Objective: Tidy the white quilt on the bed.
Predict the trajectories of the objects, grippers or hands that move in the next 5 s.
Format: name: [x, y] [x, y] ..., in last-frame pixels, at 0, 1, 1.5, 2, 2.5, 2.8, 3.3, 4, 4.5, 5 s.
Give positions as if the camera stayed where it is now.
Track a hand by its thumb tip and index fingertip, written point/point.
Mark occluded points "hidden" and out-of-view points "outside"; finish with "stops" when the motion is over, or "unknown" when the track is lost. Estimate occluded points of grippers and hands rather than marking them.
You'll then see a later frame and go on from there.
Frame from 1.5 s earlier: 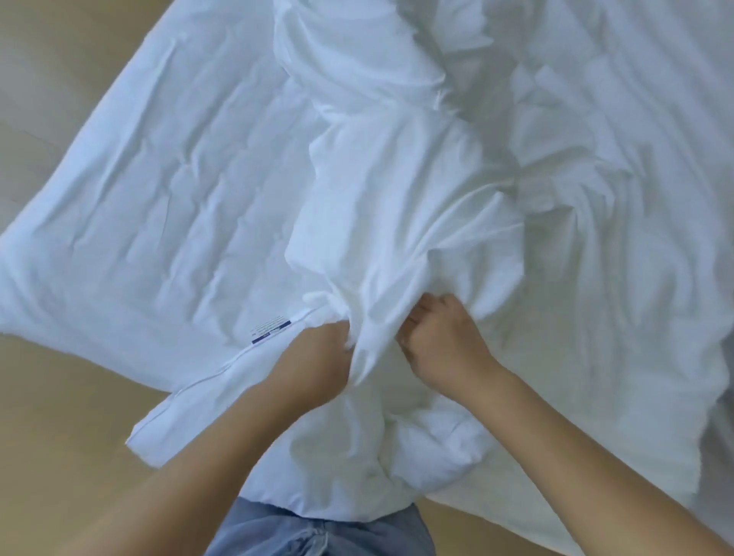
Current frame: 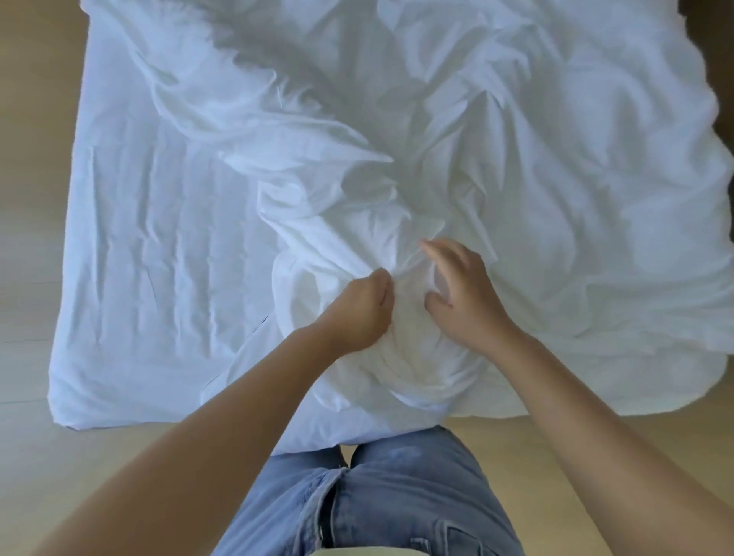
white quilt with cover: [447, 183] [443, 179] [441, 181] [432, 156] [435, 135] [449, 107] [466, 113] [454, 116] [459, 107] [460, 98]
left hand: [389, 283]/[382, 305] [378, 248]/[357, 266] [373, 211]/[362, 235] [367, 169]/[329, 204] [309, 186]/[314, 232] [351, 126]/[339, 172] [447, 143]/[448, 171] [342, 186]/[357, 218] [346, 148]/[338, 173] [404, 167]/[345, 191]
right hand: [428, 291]/[422, 250] [476, 311]/[461, 300] [424, 267]/[431, 231] [498, 142]/[490, 147] [394, 188]/[403, 197] [455, 116]/[450, 134] [449, 174]/[437, 188] [450, 164]/[440, 153] [347, 133]/[360, 178] [499, 70]/[488, 101]

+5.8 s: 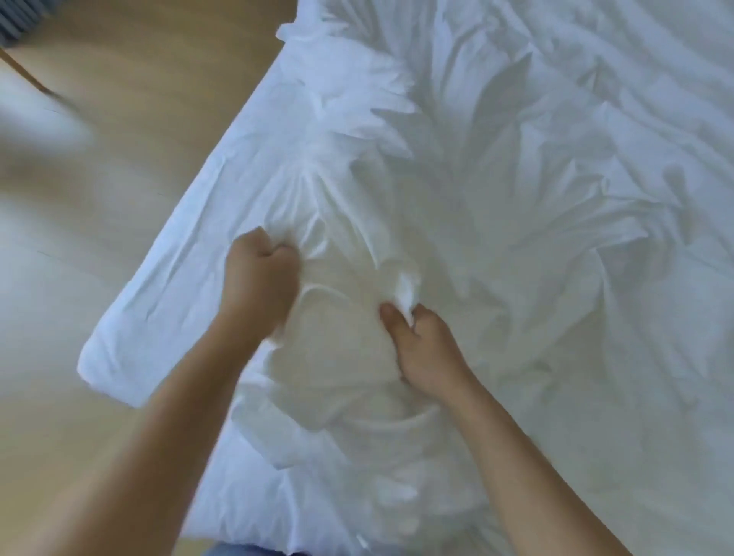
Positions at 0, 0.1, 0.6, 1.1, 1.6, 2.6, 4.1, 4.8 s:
white quilt with cover: [493, 264] [413, 233] [296, 243] [292, 229] [322, 216] [323, 204] [336, 312] [395, 337]
left hand: [278, 250]/[278, 265] [77, 243]/[91, 259] [170, 301]/[180, 319] [175, 274]/[158, 292] [185, 252]/[181, 247] [205, 213]/[204, 227] [239, 416]/[240, 414] [318, 444]/[331, 422]
right hand: [381, 300]/[378, 310] [227, 313]/[239, 324] [190, 297]/[226, 272] [219, 215]/[222, 229] [268, 245]/[288, 236] [259, 226]/[285, 219] [279, 386]/[293, 389] [327, 440]/[333, 457]

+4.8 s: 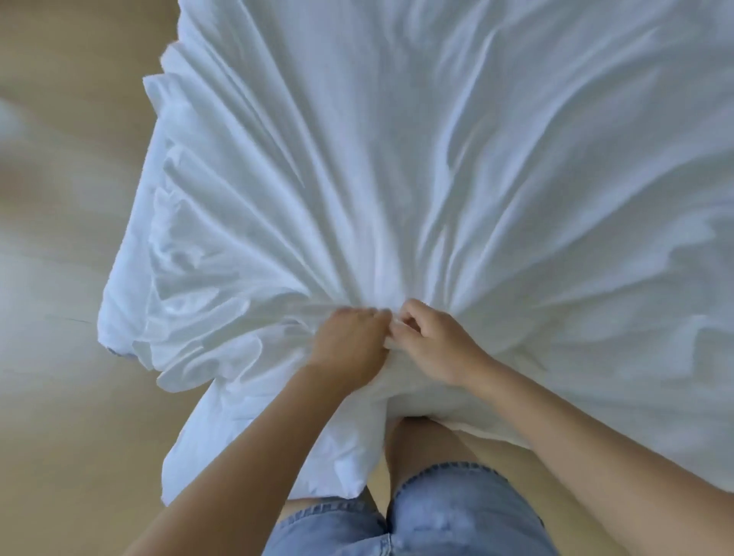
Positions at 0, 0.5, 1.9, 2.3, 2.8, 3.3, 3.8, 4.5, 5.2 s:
white quilt with cover: [436, 206] [494, 199] [716, 266] outside outside outside outside [614, 61] [669, 10]
left hand: [377, 332]/[384, 312] [452, 368]/[464, 283] outside outside outside outside outside outside/[731, 78] outside
right hand: [388, 322]/[399, 334] [497, 331]/[507, 355] outside outside outside outside outside [707, 137]/[718, 121] outside

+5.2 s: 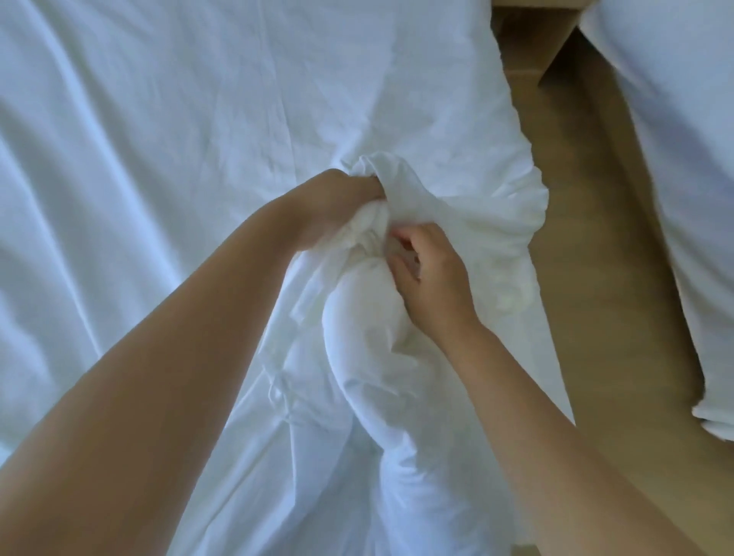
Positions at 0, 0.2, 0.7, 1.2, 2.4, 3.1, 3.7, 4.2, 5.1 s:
white quilt with cover: [229, 172] [212, 166] [248, 213] [339, 259] [319, 188] [253, 217] [230, 178] [212, 231] [205, 238]
left hand: [395, 186]/[390, 210] [403, 177]/[414, 200] [484, 223]/[489, 278] [592, 378]/[529, 367] [622, 200]/[591, 240] [476, 316]/[444, 250] [341, 195]/[338, 206] [418, 370]/[429, 327] [510, 385]/[490, 403]
right hand: [388, 253]/[391, 237] [359, 258]/[387, 220] [482, 324]/[488, 319] [547, 477]/[533, 442] [572, 461]/[592, 444] [446, 475]/[446, 445] [525, 391]/[563, 416] [447, 358]/[482, 373] [509, 330]/[519, 322]

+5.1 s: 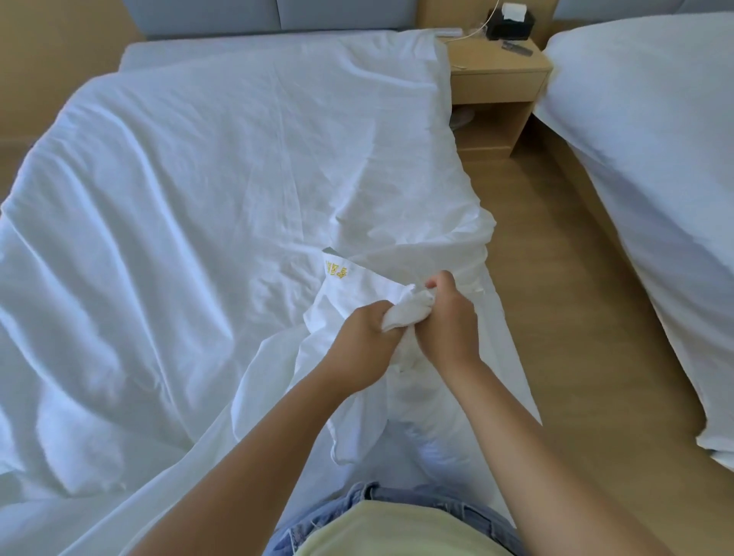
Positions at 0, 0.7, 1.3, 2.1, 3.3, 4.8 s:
white quilt with cover: [241, 252] [245, 246] [242, 246] [249, 248] [252, 239] [314, 305]
left hand: [407, 321]/[398, 334] [411, 322]/[409, 339] [392, 320]/[399, 327] [407, 313]/[410, 315] [387, 318]/[405, 315] [361, 433]/[373, 442]
right hand: [419, 301]/[425, 296] [424, 292]/[432, 293] [420, 311]/[430, 325] [429, 293]/[441, 302] [431, 328]/[421, 293] [413, 291]/[407, 299]

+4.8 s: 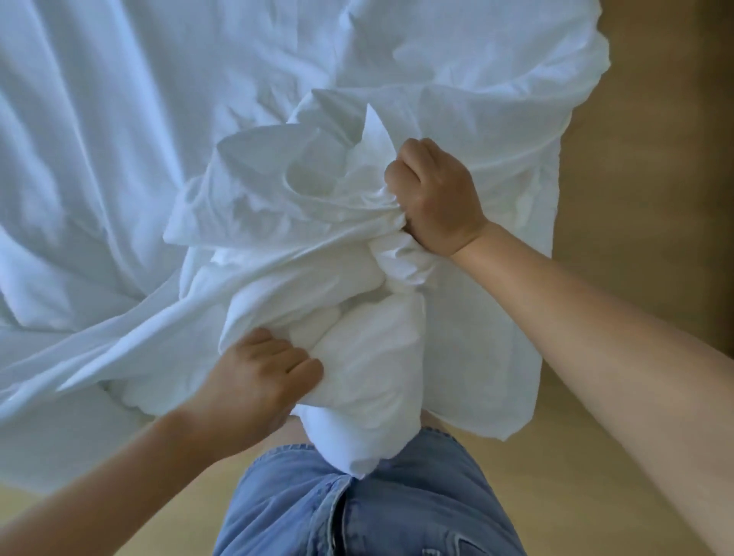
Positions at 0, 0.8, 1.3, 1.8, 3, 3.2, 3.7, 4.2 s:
white quilt with cover: [241, 172] [126, 110] [79, 119] [94, 114] [109, 122] [94, 123] [119, 133] [47, 205]
left hand: [289, 359]/[301, 375] [333, 273]/[330, 279] [290, 291]/[321, 278] [326, 317]/[329, 296] [334, 277]/[335, 275] [349, 270]/[348, 259] [373, 336]/[369, 321] [340, 360]/[325, 314]
right hand: [419, 169]/[402, 183] [385, 254]/[385, 235] [339, 291]/[338, 254] [341, 243]/[383, 259] [349, 278]/[351, 281] [347, 283]/[345, 298] [361, 333]/[371, 351] [435, 222]/[446, 212]

